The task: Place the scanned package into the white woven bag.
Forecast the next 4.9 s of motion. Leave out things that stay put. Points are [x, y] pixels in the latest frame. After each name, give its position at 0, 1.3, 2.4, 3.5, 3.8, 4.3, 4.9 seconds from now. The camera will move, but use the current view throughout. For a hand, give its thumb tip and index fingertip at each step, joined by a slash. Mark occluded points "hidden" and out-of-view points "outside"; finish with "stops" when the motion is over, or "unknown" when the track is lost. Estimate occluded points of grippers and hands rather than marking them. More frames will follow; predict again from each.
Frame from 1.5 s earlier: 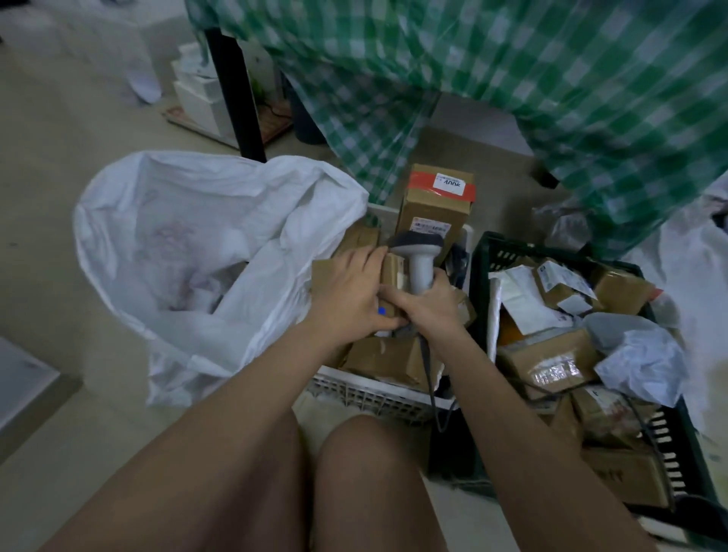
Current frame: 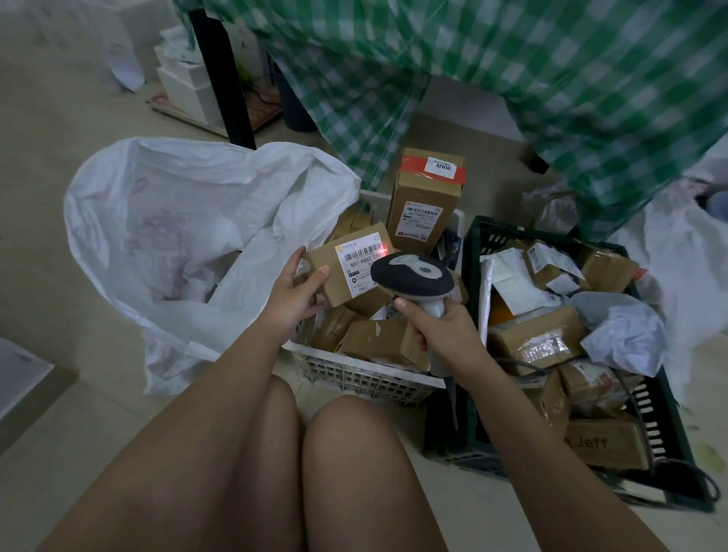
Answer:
handheld barcode scanner: [416, 285] [396, 248] [467, 272] [423, 251] [384, 268] [418, 253] [428, 256]
cardboard box with red-printed white tape: [353, 264] [194, 293] stops
cardboard box with blue-and-white label: [384, 343] [384, 343] [372, 268] [357, 294] [351, 314] [366, 262] [366, 261]
left hand: [326, 267]/[302, 248] [234, 237]/[200, 236] [329, 256]/[322, 251] [324, 264]/[325, 252] [340, 260]/[309, 257] [362, 287]/[351, 256] [348, 277]/[347, 258]
right hand: [397, 301]/[410, 316] [382, 268]/[389, 276] [437, 277]/[451, 275] [390, 279]/[401, 265] [346, 308]/[374, 274] [384, 250]/[404, 253] [396, 269]/[414, 259]

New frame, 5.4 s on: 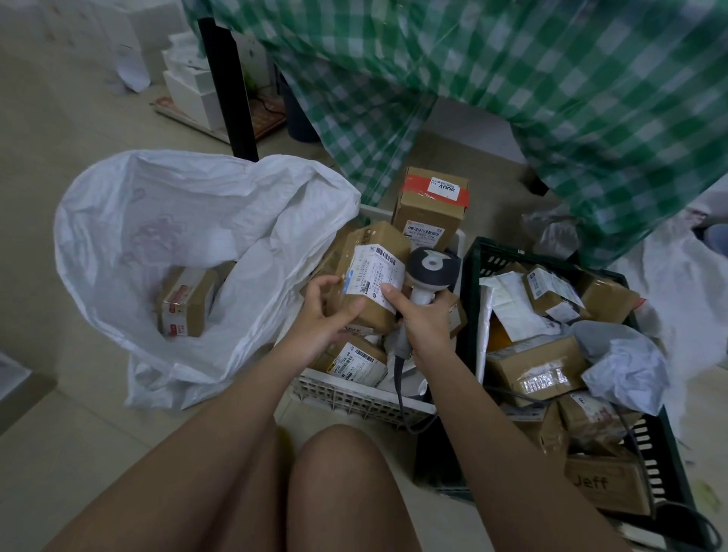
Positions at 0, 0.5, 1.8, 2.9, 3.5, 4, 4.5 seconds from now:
handheld barcode scanner: [430, 278] [416, 299] [366, 284] [501, 292] [441, 291] [408, 283] [418, 267]
cardboard box with blue-and-white label: [371, 277] [353, 285] [244, 232] [254, 296] stops
small cardboard box with white label: [455, 315] [455, 315] [455, 315] [457, 299] [379, 276] [364, 275] [355, 302]
left hand: [367, 297]/[342, 280] [338, 324]/[315, 265] [254, 288]/[196, 233] [436, 320]/[447, 278] [346, 314]/[356, 279] [360, 281]/[340, 243] [337, 300]/[310, 282]
right hand: [381, 287]/[418, 276] [401, 326]/[409, 329] [355, 303]/[364, 315] [486, 304]/[491, 318] [424, 300]/[424, 312] [387, 285]/[397, 291] [399, 275]/[405, 276]

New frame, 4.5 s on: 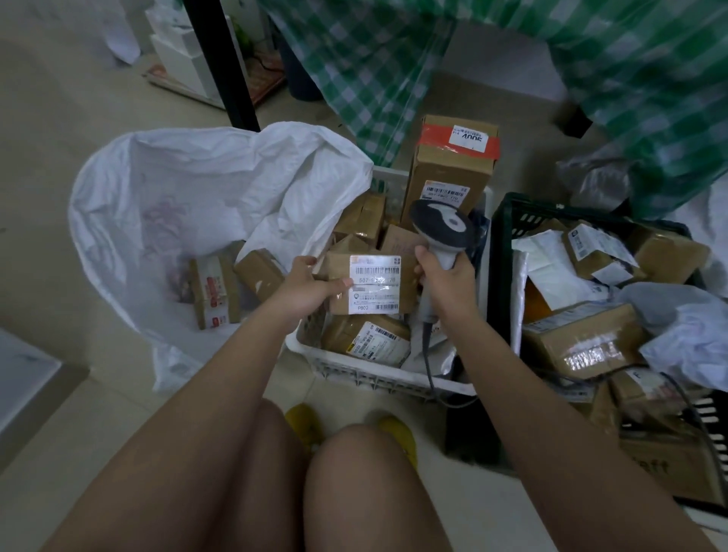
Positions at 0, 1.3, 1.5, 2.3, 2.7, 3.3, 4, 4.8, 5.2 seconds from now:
handheld barcode scanner: [441, 236] [420, 294] [407, 268] [459, 263] [454, 273] [461, 282] [451, 251] [432, 287] [433, 288]
small cardboard box with white label: [370, 283] [336, 244] [272, 213] [196, 234] stops
cardboard box marked 7936: [356, 255] [356, 255] [356, 255] [383, 278] [388, 301] [395, 312] [383, 254] [367, 267] [372, 268]
left hand: [350, 278]/[321, 260] [311, 266]/[304, 261] [246, 234]/[235, 234] [365, 269]/[352, 220] [385, 288]/[368, 292] [387, 307]/[355, 291] [386, 294]/[368, 273] [363, 288]/[347, 271] [366, 289]/[353, 271]
right hand: [419, 247]/[426, 246] [405, 318]/[413, 339] [392, 291]/[399, 304] [440, 279]/[447, 293] [437, 290]/[441, 301] [442, 297]/[447, 309] [409, 270]/[435, 252] [410, 304]/[417, 303] [412, 305]/[420, 317]

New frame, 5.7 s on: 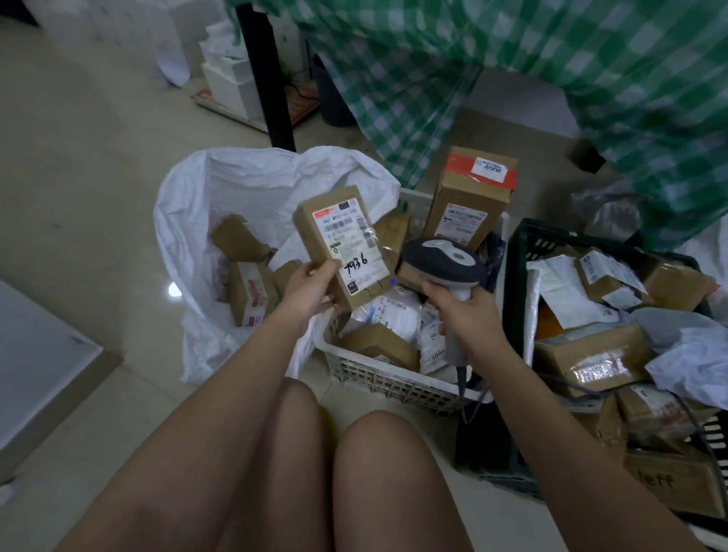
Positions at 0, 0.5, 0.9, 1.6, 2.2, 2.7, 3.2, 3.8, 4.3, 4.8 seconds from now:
handheld barcode scanner: [447, 270] [451, 276] [476, 291] [482, 292] [453, 301] [453, 297] [432, 271] [492, 289] [480, 283] [465, 282]
cardboard box marked 7936: [344, 247] [262, 223] stops
long cardboard box with yellow-marked label: [379, 346] [379, 346] [394, 346] [388, 294] [393, 287] [387, 286] [276, 215] [309, 257] stops
white mailer marked 3005: [433, 338] [433, 338] [433, 338] [433, 338] [433, 338] [433, 338] [433, 338] [430, 288] [425, 285] [391, 278]
left hand: [339, 262]/[334, 263] [331, 256]/[323, 250] [383, 357]/[383, 333] [354, 277]/[335, 262] [351, 274]/[338, 266] [347, 272]/[333, 262] [299, 233]/[272, 207] [413, 297]/[401, 280] [402, 286]/[399, 295] [360, 249]/[365, 263]
right hand: [429, 279]/[433, 280] [433, 287]/[440, 299] [458, 300]/[464, 312] [462, 301]/[464, 317] [438, 317]/[446, 337] [439, 315]/[444, 329] [417, 285]/[422, 295] [475, 301]/[481, 311] [464, 294]/[466, 304] [444, 294]/[447, 303]

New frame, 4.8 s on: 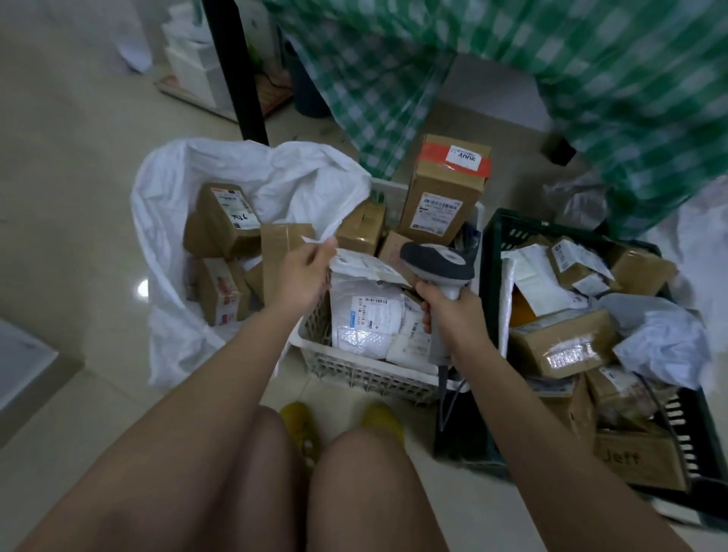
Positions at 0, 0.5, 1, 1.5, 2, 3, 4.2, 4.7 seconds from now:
handheld barcode scanner: [440, 271] [425, 281] [440, 250] [413, 250] [414, 273] [397, 276] [437, 276] [437, 275]
white mailer marked 3005: [358, 264] [322, 253] [352, 254] [353, 293] [340, 261] [334, 262] [220, 222] [220, 222]
larger white bubble mailer: [366, 318] [366, 318] [366, 318] [366, 318] [366, 318] [366, 318] [369, 311] [347, 288]
left hand: [333, 239]/[338, 253] [293, 275]/[295, 258] [324, 299]/[329, 269] [331, 277]/[324, 277] [313, 282]/[307, 269] [310, 278]/[303, 271] [359, 306]/[333, 286] [333, 267]/[334, 258]
right hand: [419, 284]/[423, 293] [407, 297]/[413, 309] [396, 267]/[416, 259] [391, 279]/[403, 266] [398, 286]/[407, 302] [377, 292]/[388, 312] [424, 287]/[430, 300] [420, 285]/[427, 302]

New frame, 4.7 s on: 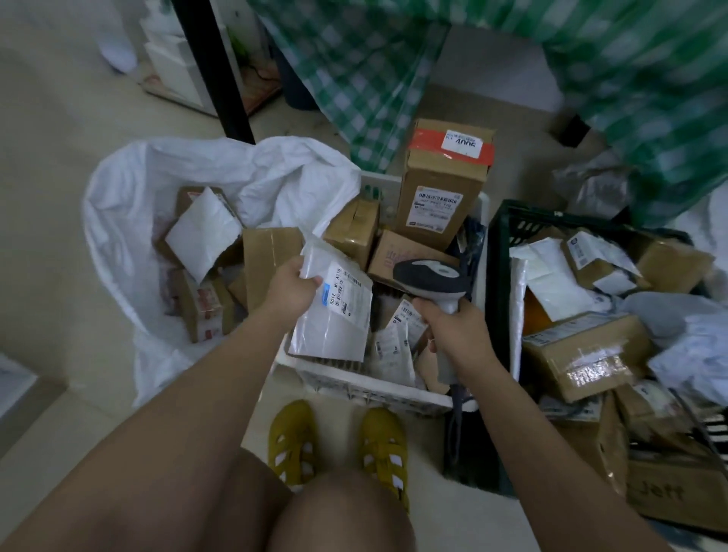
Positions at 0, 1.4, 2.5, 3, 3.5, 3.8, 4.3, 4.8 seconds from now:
handheld barcode scanner: [435, 285] [366, 335] [350, 291] [420, 282] [408, 279] [423, 275] [447, 272] [427, 279]
larger white bubble mailer: [333, 302] [322, 299] [231, 251] stops
cardboard box with green tape: hidden hidden [327, 324] [350, 317] [352, 319] [346, 307] [344, 305] [327, 330]
left hand: [318, 277]/[320, 266] [284, 284]/[289, 273] [253, 269]/[237, 236] [361, 319]/[356, 297] [358, 348]/[344, 288] [360, 343]/[332, 272] [318, 282]/[312, 285] [280, 278]/[297, 292]
right hand: [415, 297]/[425, 317] [372, 364]/[385, 356] [360, 317]/[369, 320] [418, 305]/[434, 316] [406, 295]/[416, 307] [410, 293]/[422, 307] [418, 285]/[437, 266] [394, 288]/[413, 278]

